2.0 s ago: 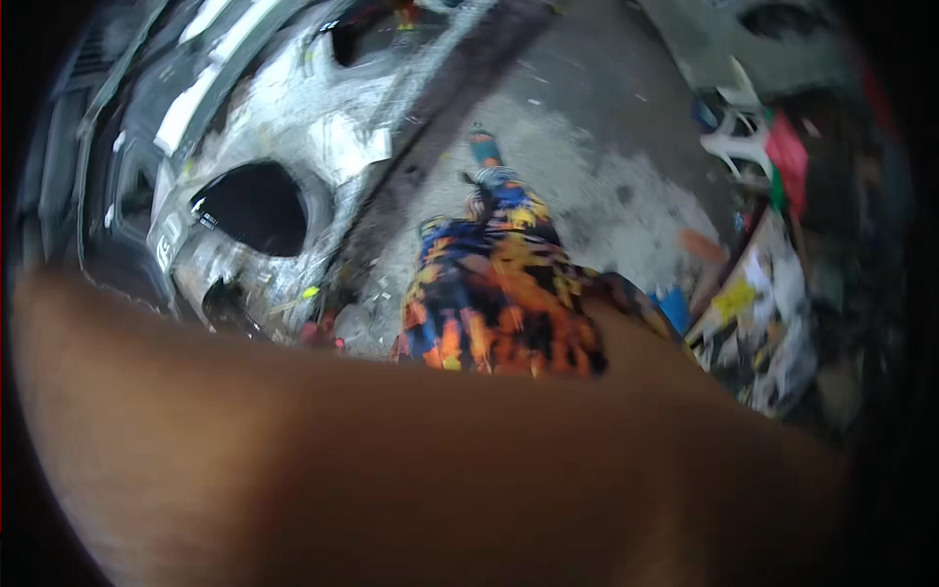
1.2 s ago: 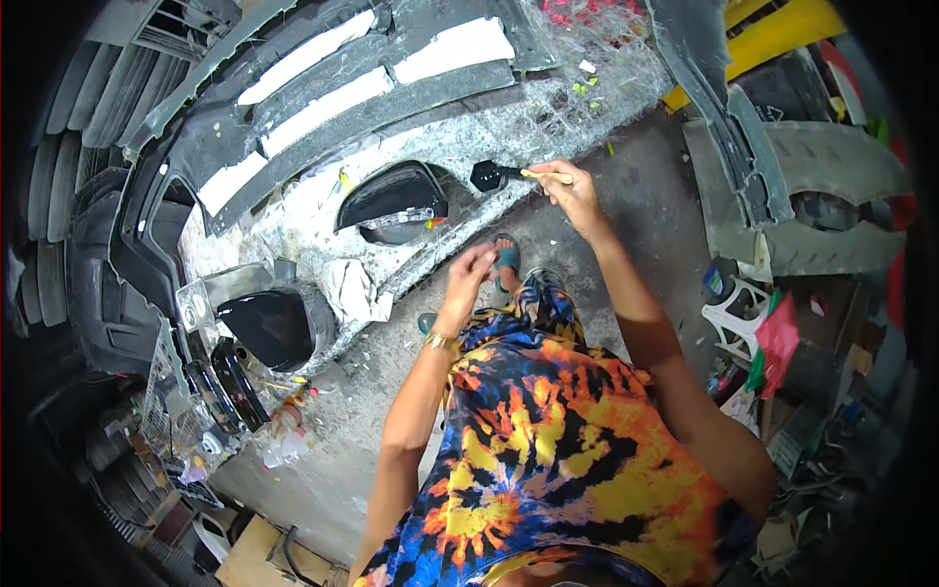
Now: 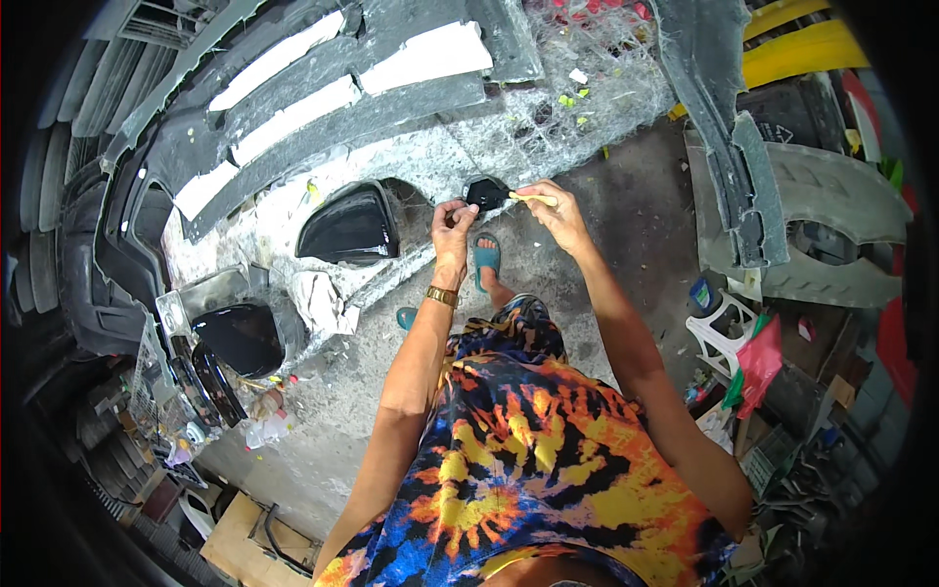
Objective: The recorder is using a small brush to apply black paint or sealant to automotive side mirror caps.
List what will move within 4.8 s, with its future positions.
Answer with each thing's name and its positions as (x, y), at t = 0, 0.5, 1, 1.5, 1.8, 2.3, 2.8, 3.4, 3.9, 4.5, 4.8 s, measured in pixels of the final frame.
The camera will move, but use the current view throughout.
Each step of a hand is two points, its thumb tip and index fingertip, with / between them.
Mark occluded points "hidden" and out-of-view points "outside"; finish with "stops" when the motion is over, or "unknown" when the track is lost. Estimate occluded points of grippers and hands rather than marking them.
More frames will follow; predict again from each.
small cup of black paint: (486, 194) (498, 178) (509, 186) (436, 300) (349, 393) (299, 457) (287, 450) (272, 436) (262, 436) stops
small paintbrush with pale handle: (521, 197) (535, 193) (549, 199) (496, 284) (410, 351) (330, 389) (232, 323) (231, 338) (247, 355) (262, 371) (273, 378)
left hand: (473, 207)/(463, 203) (482, 194)/(469, 193) (494, 197)/(472, 189) (439, 300)/(415, 289) (374, 373)/(347, 364) (322, 438)/(303, 430) (305, 452)/(299, 450) (289, 442)/(288, 438) (279, 439)/(277, 434) stops
right hand: (530, 202)/(520, 196) (543, 199)/(533, 190) (556, 204)/(547, 197) (515, 285)/(501, 283) (421, 343)/(417, 342) (330, 387)/(331, 381) (238, 329)/(231, 319) (245, 350)/(231, 340) (262, 369)/(248, 358) (279, 386)/(264, 375) (290, 393)/(275, 383)

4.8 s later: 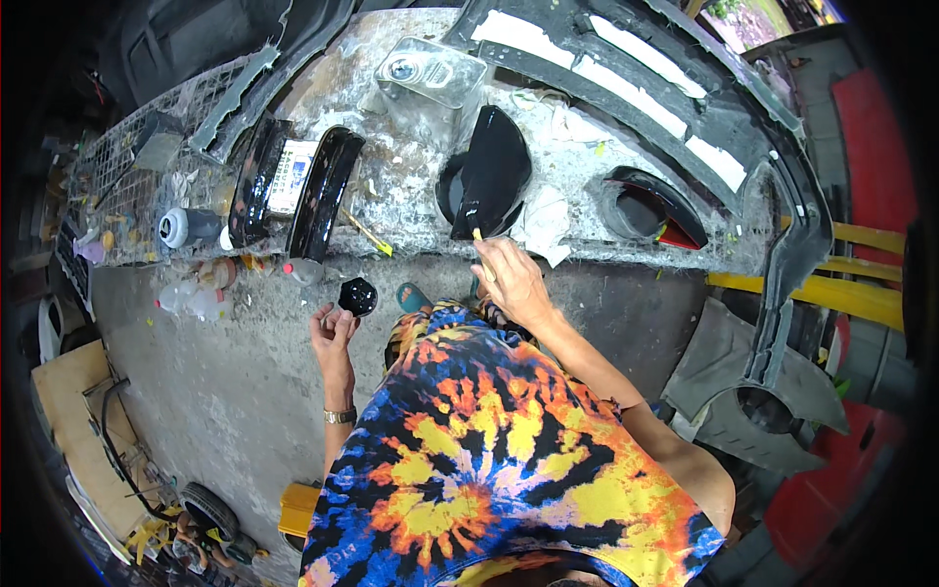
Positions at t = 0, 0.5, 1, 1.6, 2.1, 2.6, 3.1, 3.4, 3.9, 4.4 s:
small cup of black paint: (357, 298) (361, 294) (358, 304) (378, 282) (383, 284) (371, 284) (350, 292) stops
small paintbrush with pale handle: (478, 238) (519, 163) (486, 214) (459, 273) (447, 262) (476, 255) (536, 194) (506, 221) (524, 214) (502, 221)
left hand: (346, 314)/(333, 305) (350, 310)/(335, 299) (348, 321)/(333, 309) (365, 302)/(346, 287) (375, 304)/(342, 287) (362, 306)/(334, 288) (337, 309)/(315, 293) (334, 312)/(312, 296) (338, 312)/(316, 298) (342, 311)/(320, 297)
right hand: (480, 269)/(483, 245) (517, 189)/(525, 169) (483, 244)/(490, 225) (472, 272)/(461, 270) (461, 256)/(450, 254) (488, 259)/(478, 254) (532, 213)/(540, 196) (500, 248)/(510, 227) (522, 235)/(529, 216) (496, 252)/(503, 231)

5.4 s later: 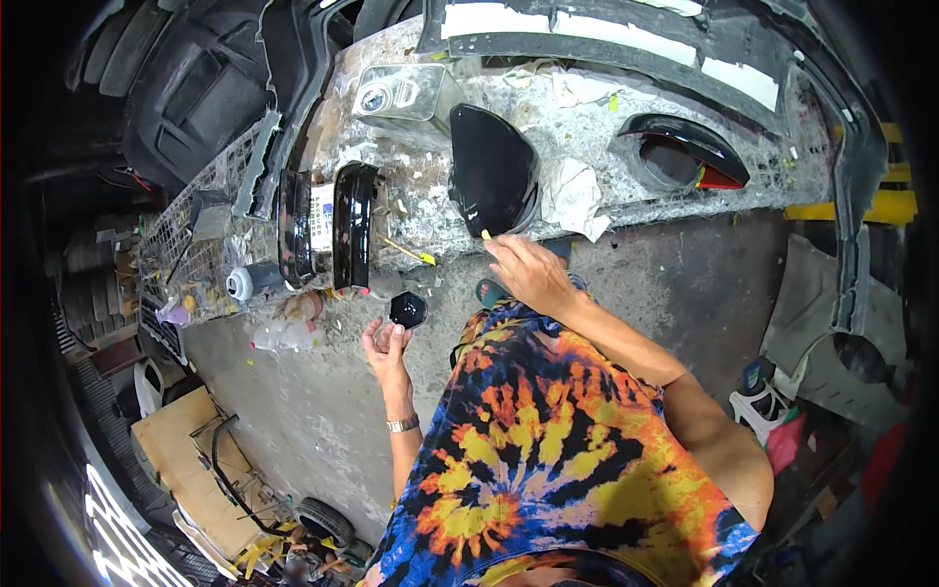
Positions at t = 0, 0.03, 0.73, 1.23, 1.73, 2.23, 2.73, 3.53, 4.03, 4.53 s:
small cup of black paint: (406, 310) (406, 309) (408, 309) (409, 311) (422, 290) (433, 279) (436, 291) (430, 298) stops
small paintbrush with pale handle: (487, 238) (487, 240) (499, 225) (502, 173) (495, 250) (482, 270) (526, 257) (497, 179) (490, 217) (489, 253)
left hand: (397, 327)/(380, 319) (397, 327)/(380, 319) (398, 326)/(382, 320) (400, 328)/(384, 320) (411, 309)/(393, 299) (426, 297)/(393, 282) (429, 311)/(399, 295) (419, 317)/(399, 306) stops
right hand: (498, 265)/(495, 243) (498, 267)/(495, 246) (509, 247)/(505, 227) (509, 200)/(508, 176) (508, 270)/(501, 252) (508, 272)/(487, 268) (536, 249)/(526, 250) (509, 200)/(501, 178) (503, 242)/(496, 221) (502, 272)/(493, 254)

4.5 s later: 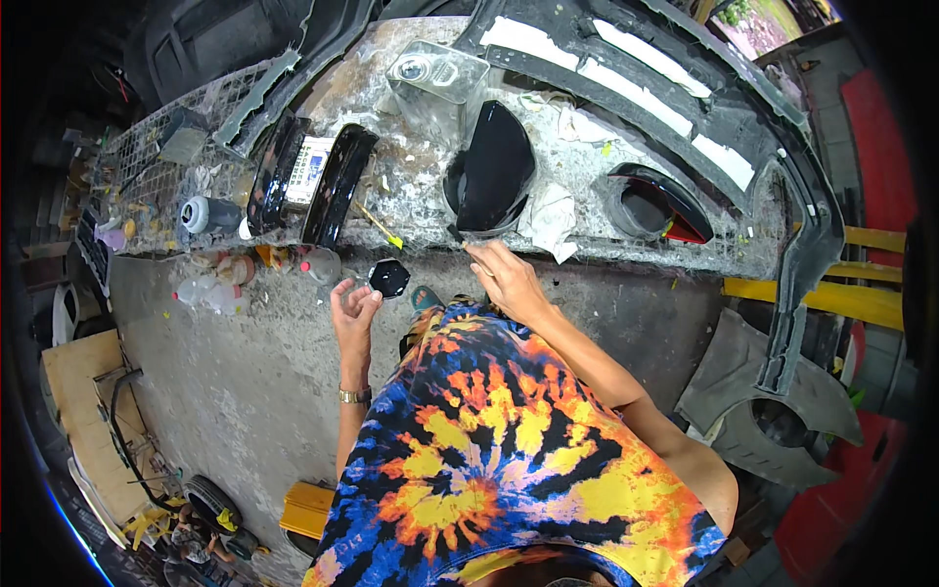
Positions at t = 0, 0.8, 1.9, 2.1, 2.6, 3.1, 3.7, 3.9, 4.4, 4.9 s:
small cup of black paint: (387, 279) (391, 264) (386, 269) (391, 264) (381, 251) (385, 256) (388, 262) (362, 259) (358, 280) (349, 274)
small paintbrush with pale handle: (469, 247) (525, 126) (474, 232) (457, 258) (514, 155) (482, 205) (446, 268) (494, 222) (489, 122) (501, 147)
left hand: (376, 294)/(354, 280) (377, 279)/(353, 263) (374, 283)/(351, 269) (379, 280)/(356, 265) (368, 268)/(350, 256) unknown
right hand: (478, 267)/(474, 248) (524, 146)/(528, 131) (474, 256)/(477, 238) (468, 277)/(462, 259) (517, 176)/(517, 160) (484, 229)/(488, 212) (456, 282)/(445, 269) (503, 231)/(494, 223) (501, 135)/(491, 126) (515, 159)/(505, 150)

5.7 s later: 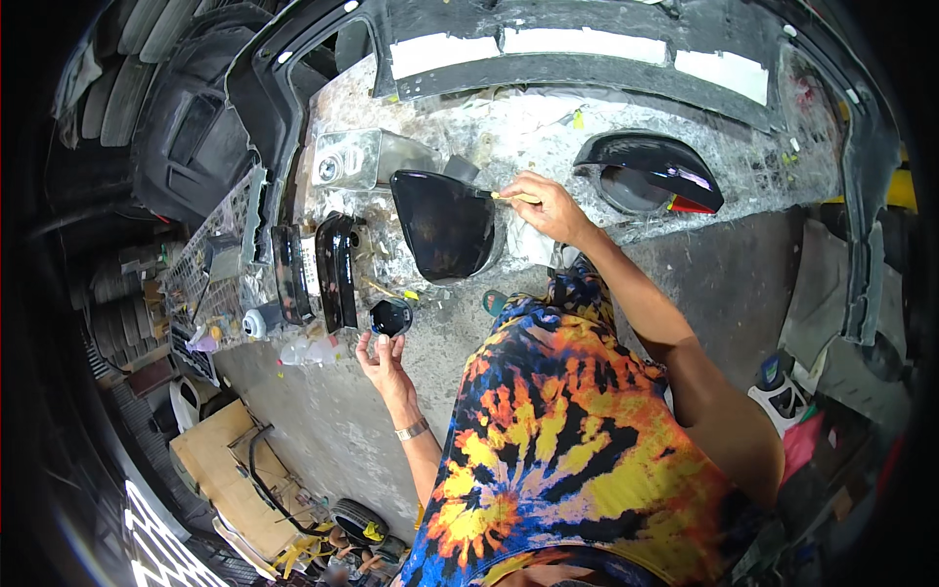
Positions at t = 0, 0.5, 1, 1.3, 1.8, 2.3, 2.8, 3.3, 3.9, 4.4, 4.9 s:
small cup of black paint: (389, 318) (386, 318) (383, 319) (385, 317) (399, 314) (439, 317) (452, 310) (450, 322) (454, 302) (449, 303) (453, 310)
small paintbrush with pale handle: (505, 197) (516, 204) (531, 211) (540, 194) (569, 197) (585, 210) (502, 193) (500, 215) (481, 307) (523, 220) (500, 210)
left hand: (380, 337)/(369, 333) (378, 337)/(365, 333) (374, 340)/(362, 336) (377, 338)/(363, 333) (392, 332)/(380, 328) (433, 334)/(420, 331) (444, 328)/(429, 321) (445, 339)/(429, 333) (449, 319)/(426, 309) (444, 320)/(421, 310) (446, 329)/(428, 319)
right hand: (519, 203)/(509, 197) (531, 211)/(520, 205) (543, 217)/(535, 212) (552, 197)/(543, 193) (585, 199)/(576, 196) (597, 211)/(590, 203) (512, 218)/(506, 199) (507, 239)/(503, 219) (495, 312)/(486, 308) (530, 230)/(525, 220) (511, 236)/(503, 216)

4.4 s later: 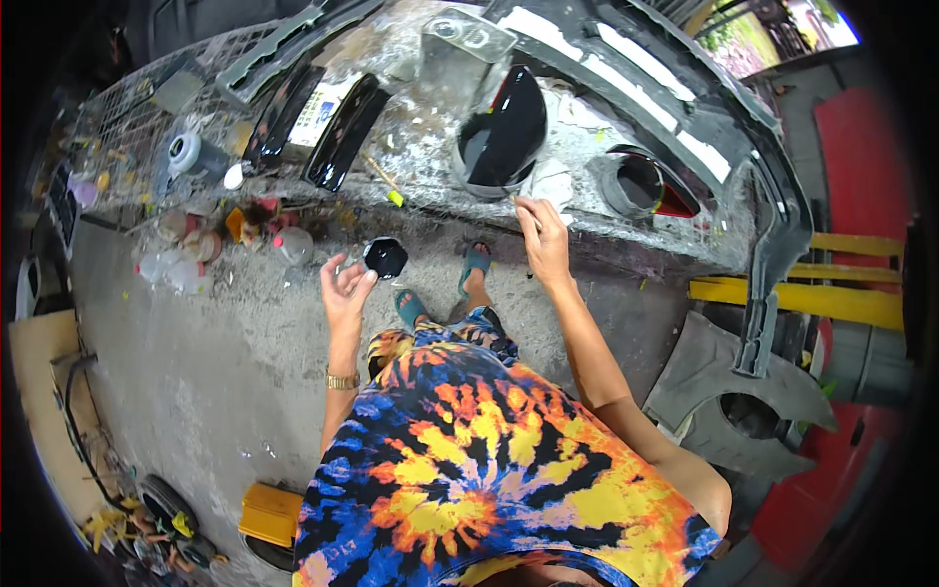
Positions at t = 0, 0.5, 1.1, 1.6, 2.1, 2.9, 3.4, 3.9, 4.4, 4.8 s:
small cup of black paint: (384, 257) (380, 270) (370, 276) (390, 253) hidden hidden (368, 278) (360, 277) (346, 279) (353, 271)
small paintbrush with pale handle: (518, 200) (494, 183) (475, 213) (451, 264) (500, 168) (473, 202) (468, 221) (502, 178) (464, 215) (465, 242)
left hand: (373, 274)/(345, 254) (366, 287)/(344, 269) (357, 293)/(334, 278) (376, 270)/(350, 253) unknown
right hand: (521, 212)/(519, 201) (488, 214)/(495, 189) (473, 239)/(477, 216) (471, 279)/(457, 269) (498, 196)/(500, 171) (474, 230)/(473, 205) (470, 243)/(468, 223) (500, 202)/(506, 181) (459, 242)/(465, 219) (466, 256)/(467, 242)

